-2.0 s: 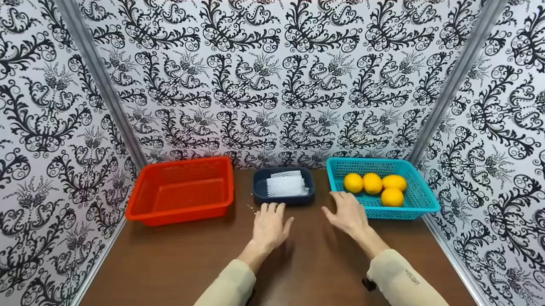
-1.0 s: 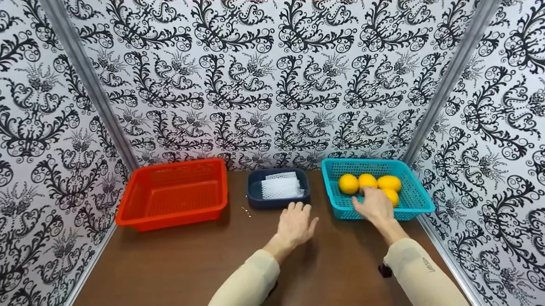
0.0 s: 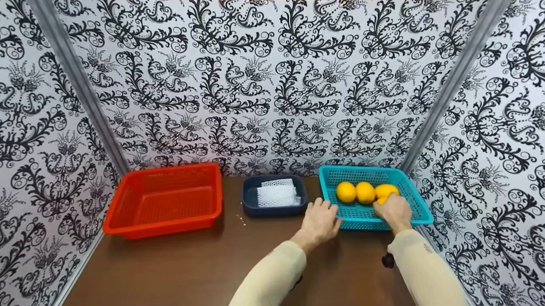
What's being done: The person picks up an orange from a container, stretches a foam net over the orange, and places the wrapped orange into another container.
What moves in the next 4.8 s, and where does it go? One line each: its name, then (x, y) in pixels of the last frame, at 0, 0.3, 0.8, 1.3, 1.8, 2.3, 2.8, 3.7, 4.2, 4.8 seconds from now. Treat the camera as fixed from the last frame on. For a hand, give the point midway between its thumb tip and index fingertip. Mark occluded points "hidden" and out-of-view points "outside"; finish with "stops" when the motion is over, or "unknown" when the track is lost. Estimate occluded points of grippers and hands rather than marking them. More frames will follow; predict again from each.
orange: (386, 206) (383, 208) (381, 208) (380, 207) (380, 203) (376, 196) (352, 197) (292, 223) (276, 243) (272, 254)
left hand: (339, 218) (340, 218) (341, 218) (341, 218) (341, 222) (338, 221) (322, 214) (294, 221) (280, 242) (274, 252)
right hand: (386, 205) (388, 208) (386, 206) (385, 204) (383, 202) (379, 192) (353, 194) (293, 224) (275, 245) (268, 256)

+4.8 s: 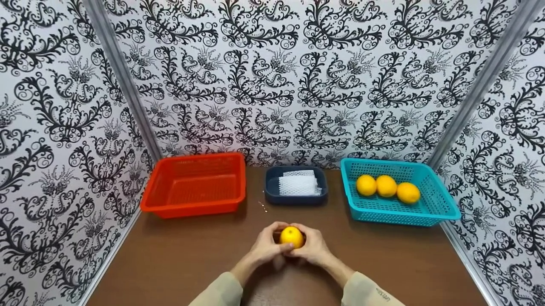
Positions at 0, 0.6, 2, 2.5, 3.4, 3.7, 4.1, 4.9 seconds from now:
left hand: (294, 238) (284, 217) (289, 182) (291, 183) (289, 184) (288, 184) (286, 181) (279, 186)
right hand: (288, 241) (289, 242) (289, 242) (290, 242) (290, 242) (290, 243) (288, 243) (299, 225)

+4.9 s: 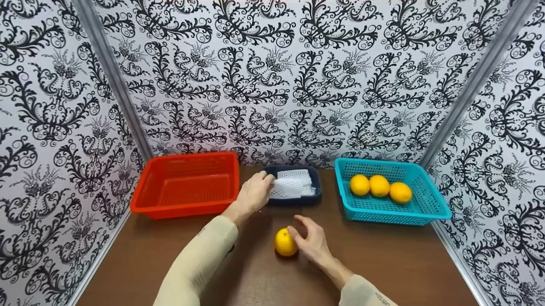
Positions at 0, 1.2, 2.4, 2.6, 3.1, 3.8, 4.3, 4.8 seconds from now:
white foam net sleeve: (285, 188) (286, 207) (277, 210) (278, 211) (281, 211) (282, 220) (286, 226) (288, 231)
left hand: (274, 186) (277, 204) (289, 208) (286, 206) (278, 208) (277, 217) (279, 226) (278, 231)
right hand: (293, 225) (299, 207) (288, 203) (287, 205) (287, 206) (290, 213) (295, 219) (298, 227)

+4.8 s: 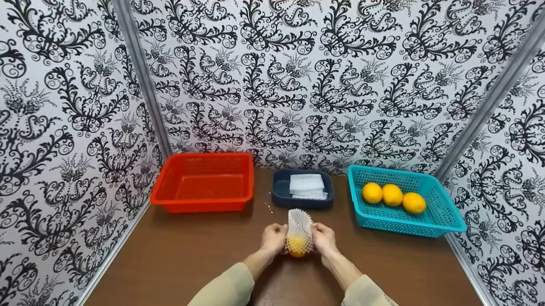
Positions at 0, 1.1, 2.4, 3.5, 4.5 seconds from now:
orange: (297, 245) (297, 236) (291, 229) (293, 222) (304, 219)
white foam net sleeve: (299, 232) (297, 227) (291, 228) (292, 221) (304, 218)
left hand: (289, 232) (284, 228) (284, 224) (288, 228) (300, 218)
right hand: (309, 230) (310, 228) (304, 226) (293, 225) (310, 218)

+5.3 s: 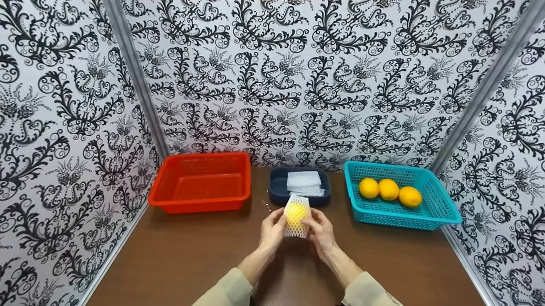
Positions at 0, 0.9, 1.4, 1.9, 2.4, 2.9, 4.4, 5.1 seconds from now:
orange: (296, 216) (287, 214) (266, 207) (236, 184) (212, 173) (197, 179) (194, 188) (189, 190)
white foam net sleeve: (296, 216) (287, 214) (267, 207) (239, 182) (216, 172) (201, 178) (199, 188) (189, 190)
left hand: (288, 214) (287, 215) (267, 207) (239, 186) (214, 178) (197, 185) (196, 189) (219, 187)
right hand: (305, 217) (296, 217) (280, 218) (265, 216) (252, 211) (242, 208) (240, 207) (256, 203)

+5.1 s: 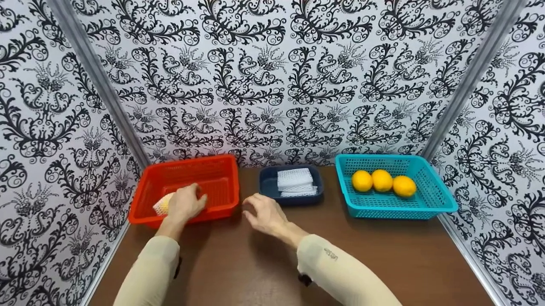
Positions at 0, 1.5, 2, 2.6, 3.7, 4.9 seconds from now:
left hand: (205, 196) (270, 207) (301, 207) (336, 205) (357, 209) (360, 207)
right hand: (246, 211) (314, 187) (345, 182) (364, 179) (375, 178) (383, 178)

